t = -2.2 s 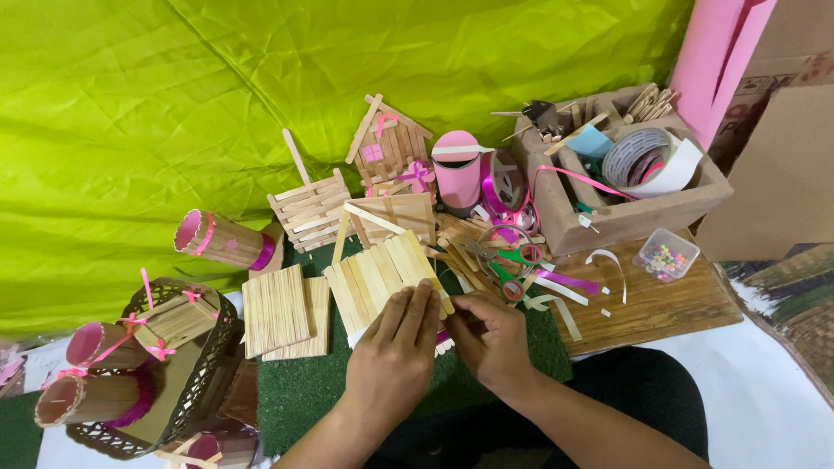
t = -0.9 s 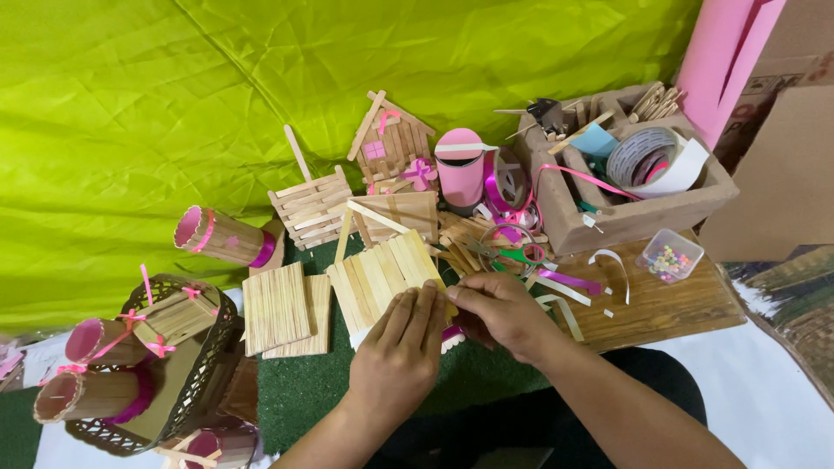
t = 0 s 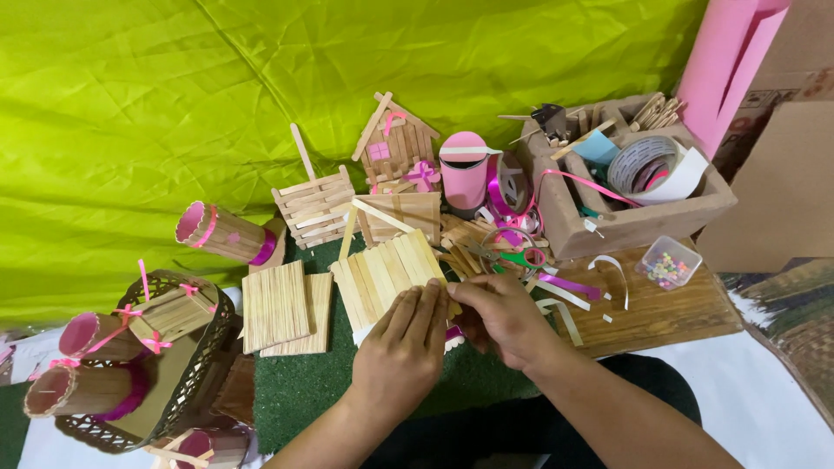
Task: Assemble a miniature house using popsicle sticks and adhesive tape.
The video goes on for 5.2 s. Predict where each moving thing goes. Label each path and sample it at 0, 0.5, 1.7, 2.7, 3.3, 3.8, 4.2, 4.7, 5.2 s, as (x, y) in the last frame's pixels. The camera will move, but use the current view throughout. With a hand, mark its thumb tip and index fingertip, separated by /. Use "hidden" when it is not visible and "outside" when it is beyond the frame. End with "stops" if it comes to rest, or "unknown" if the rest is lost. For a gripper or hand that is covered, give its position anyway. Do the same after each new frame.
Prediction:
left hand: (440, 315)/(444, 293) (430, 319)/(441, 290) (427, 317)/(433, 294) (430, 325)/(437, 302) stops
right hand: (447, 287)/(461, 314) (457, 292)/(450, 309) (449, 312)/(442, 306) (441, 324)/(442, 335) (439, 327)/(439, 335) (452, 322)/(440, 324) (449, 323)/(438, 326) (449, 328)/(445, 336) (456, 325)/(451, 320)

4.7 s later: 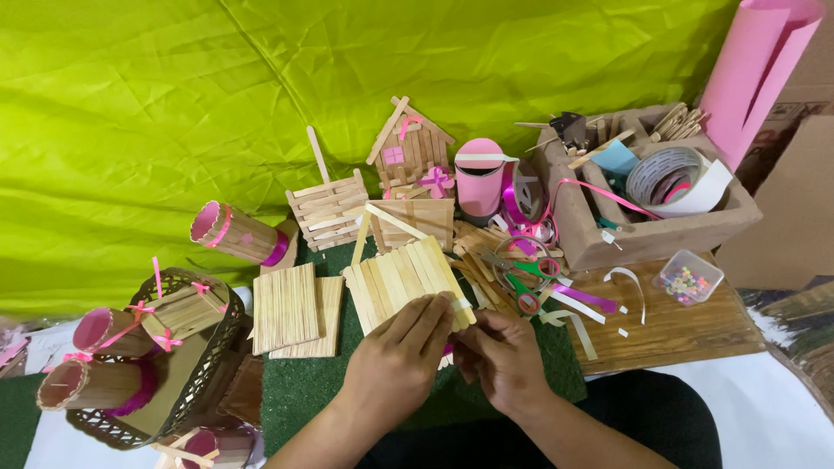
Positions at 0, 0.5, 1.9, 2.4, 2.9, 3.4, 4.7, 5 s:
left hand: (435, 331)/(449, 307) (438, 329)/(447, 306) (440, 331)/(448, 312) (441, 331)/(450, 308) (437, 331)/(449, 308) (436, 336)/(451, 308) (433, 344)/(444, 312) (356, 389)/(321, 371)
right hand: (459, 328)/(455, 336) (465, 325)/(460, 320) (470, 334)/(469, 301) (474, 322)/(463, 308) (470, 316)/(464, 304) (470, 319)/(465, 305) (450, 337)/(451, 326) (448, 335)/(446, 327)

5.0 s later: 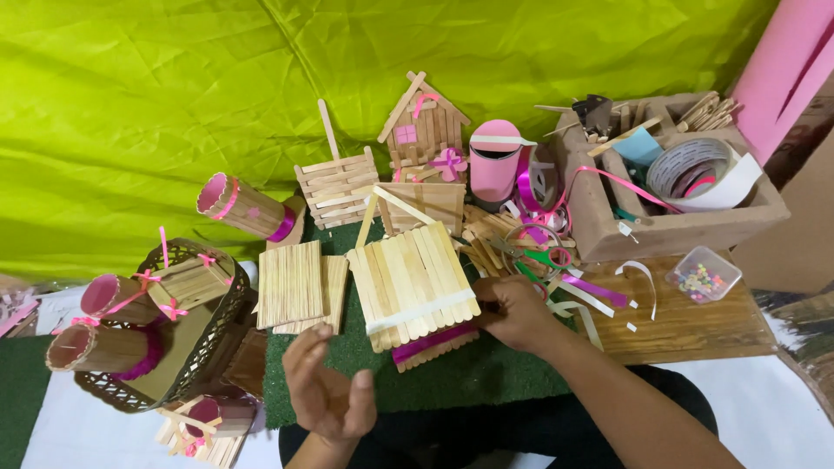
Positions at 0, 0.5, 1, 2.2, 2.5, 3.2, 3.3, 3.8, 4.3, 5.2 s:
popsicle stick house with taped roof: (412, 285) (413, 291) (407, 306) (389, 298) (396, 296) (402, 297) (406, 301) (401, 294) stops
left hand: (366, 370)/(332, 350) (406, 342)/(404, 351) (402, 354)/(382, 377) (383, 353)/(373, 361) (392, 352)/(381, 366) (398, 357)/(396, 362) (399, 358)/(399, 353) (396, 353)/(393, 358) (396, 348)/(383, 364) (395, 347)/(378, 364)
right hand: (459, 321)/(457, 312) (457, 330)/(454, 318) (480, 307)/(475, 293) (429, 300)/(423, 276) (438, 289)/(427, 260) (438, 285)/(435, 276) (439, 294)/(427, 275) (444, 296)/(436, 277) (468, 248)/(472, 254) (444, 292)/(443, 274)

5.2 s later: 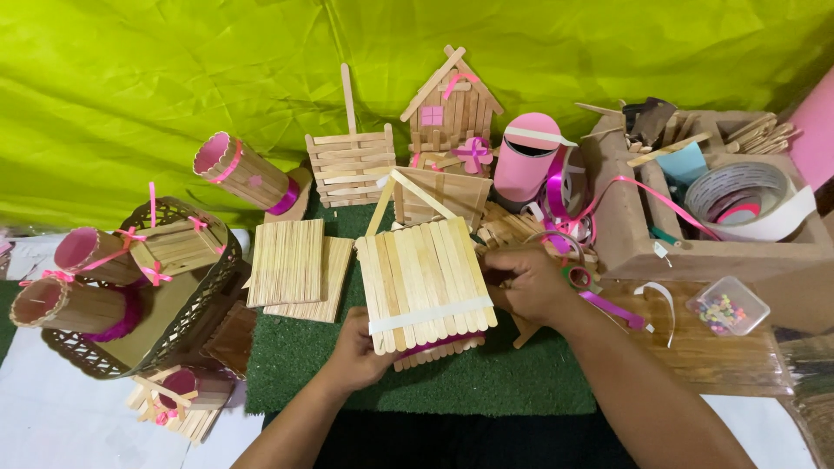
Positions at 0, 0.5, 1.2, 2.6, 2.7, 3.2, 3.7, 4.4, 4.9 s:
left hand: (411, 342)/(391, 357) (411, 343)/(394, 360) (409, 344)/(392, 362) (421, 342)/(408, 340) (420, 338)/(399, 349) (419, 340)/(404, 344) (420, 339)/(405, 340) (423, 344)/(407, 347) (425, 344)/(406, 348)
right hand: (467, 290)/(468, 272) (475, 307)/(504, 307) (474, 315)/(456, 298) (467, 339)/(453, 311) (468, 341)/(459, 315) (470, 335)/(454, 313) (461, 349)/(452, 310) (461, 338)/(472, 321) (460, 335)/(467, 314)

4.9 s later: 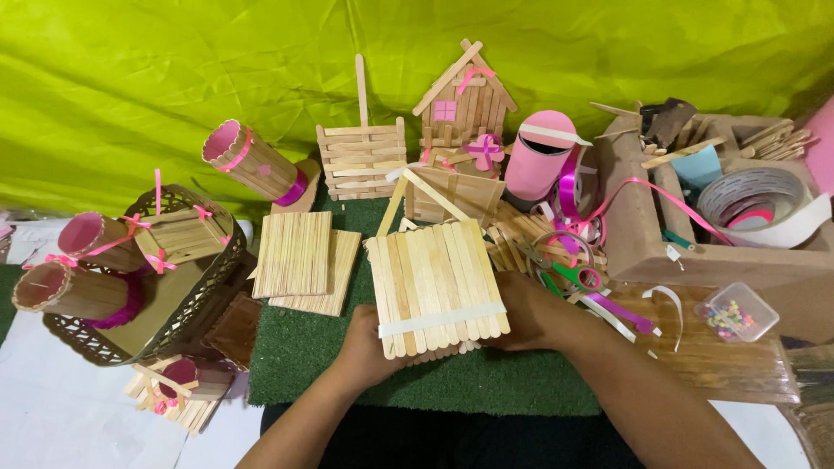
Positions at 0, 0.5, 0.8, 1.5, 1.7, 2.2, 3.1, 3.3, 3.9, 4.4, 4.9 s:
popsicle stick house with taped roof: (435, 287) (437, 287) (436, 286) (437, 287) (437, 288) (442, 298) (446, 297) stops
left hand: (433, 337)/(414, 341) (434, 338)/(412, 343) (434, 337)/(413, 342) (433, 338)/(415, 337) (434, 338)/(417, 336) (427, 342)/(413, 335) (441, 334)/(431, 322) (442, 335)/(433, 322) (448, 332)/(442, 315) stops
right hand: (468, 329)/(475, 309) (468, 333)/(481, 315) (468, 332)/(479, 316) (468, 335)/(481, 313) (462, 343)/(468, 311) (456, 339)/(459, 307) (451, 337)/(451, 304) (449, 338)/(448, 304) (451, 338)/(446, 302) (451, 339)/(445, 304) (475, 351)/(467, 317)

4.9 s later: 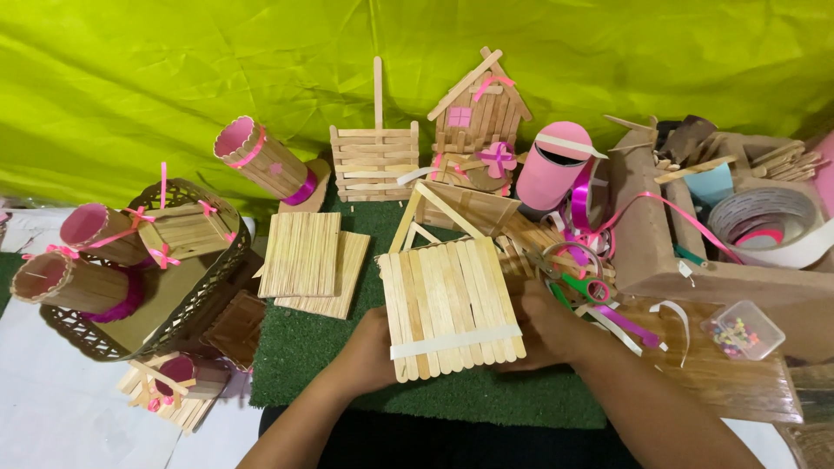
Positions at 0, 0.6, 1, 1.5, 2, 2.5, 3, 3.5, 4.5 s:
left hand: (441, 354)/(442, 328) (422, 360)/(416, 325) (425, 361)/(424, 329) (429, 362)/(424, 332) (428, 363)/(425, 333) (376, 372)/(379, 328) (458, 417)/(463, 343) (453, 367)/(463, 340) (446, 346)/(456, 337)
right hand: (475, 363)/(468, 329) (495, 353)/(489, 321) (498, 357)/(492, 337) (496, 358)/(487, 334) (496, 359)/(487, 333) (492, 356)/(489, 337) (489, 357)/(486, 338) (485, 353)/(488, 326) (498, 342)/(503, 313)

